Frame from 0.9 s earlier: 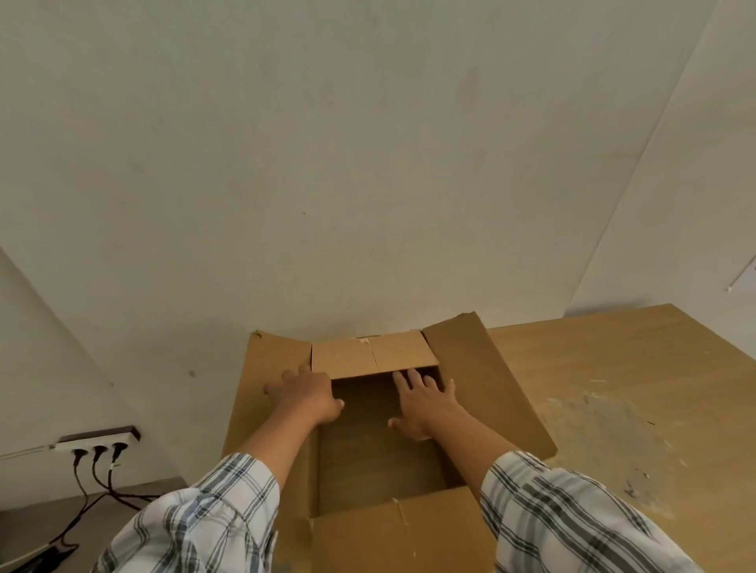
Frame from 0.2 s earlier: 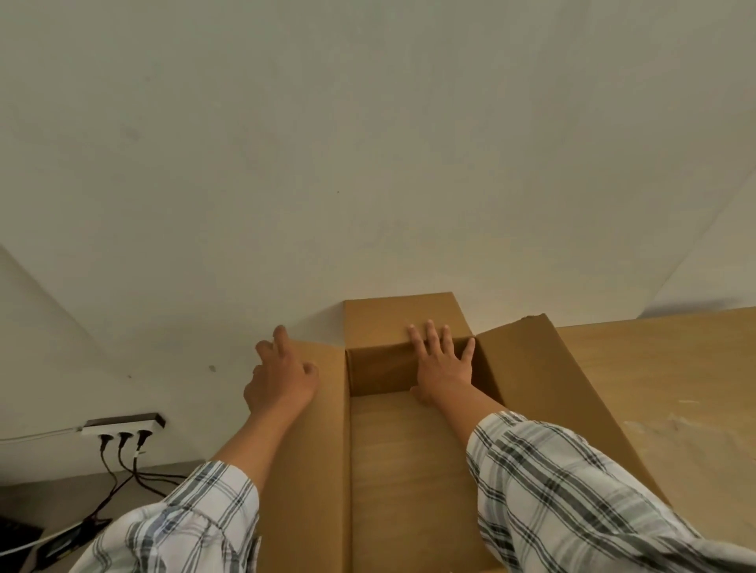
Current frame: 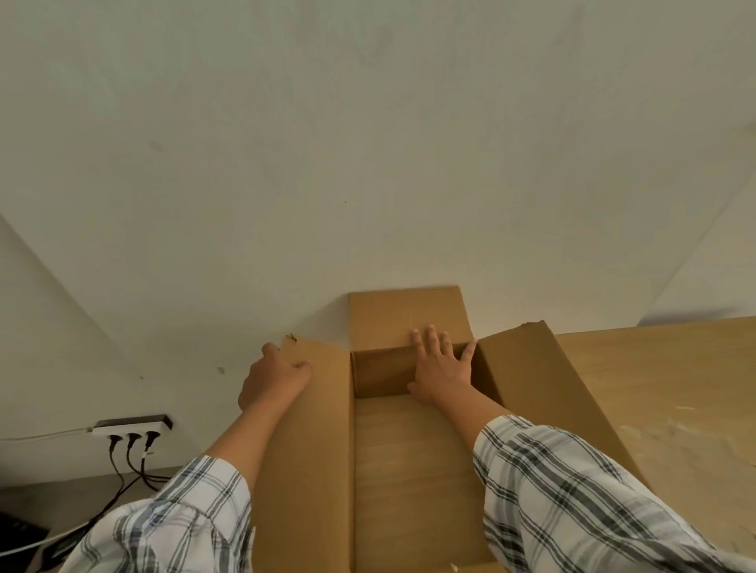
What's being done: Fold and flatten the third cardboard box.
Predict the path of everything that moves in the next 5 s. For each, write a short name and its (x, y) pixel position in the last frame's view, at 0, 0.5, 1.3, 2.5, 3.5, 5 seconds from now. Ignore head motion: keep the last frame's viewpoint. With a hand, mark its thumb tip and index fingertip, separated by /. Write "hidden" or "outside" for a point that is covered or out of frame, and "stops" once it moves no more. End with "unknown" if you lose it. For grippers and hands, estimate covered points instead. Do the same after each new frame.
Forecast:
brown PICO cardboard box: (413, 437) (459, 484) (727, 548) (614, 571) (593, 557) (720, 565)
left hand: (300, 366)/(279, 362) (380, 316)/(383, 330) (613, 450)/(499, 401) outside/(514, 513) (586, 550)/(563, 496) outside
right hand: (410, 379)/(416, 325) (339, 376)/(376, 292) outside outside/(620, 522) outside/(599, 487) outside

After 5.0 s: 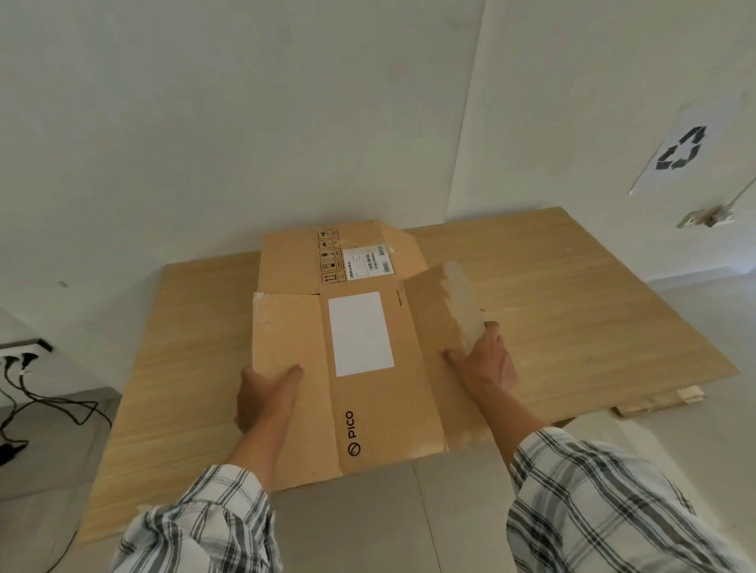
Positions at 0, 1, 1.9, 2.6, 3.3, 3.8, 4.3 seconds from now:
brown PICO cardboard box: (364, 348) outside outside (695, 315) (641, 365) (636, 362) (632, 360)
left hand: (305, 363)/(268, 374) (681, 218)/(635, 225) outside (669, 325)/(655, 325) (616, 384)/(606, 367) (660, 416)/(645, 378) (649, 411)/(641, 375)
right hand: (441, 349)/(484, 329) outside outside (739, 312)/(741, 298) (684, 371)/(691, 355) (675, 415)/(651, 377) (672, 408)/(647, 373)

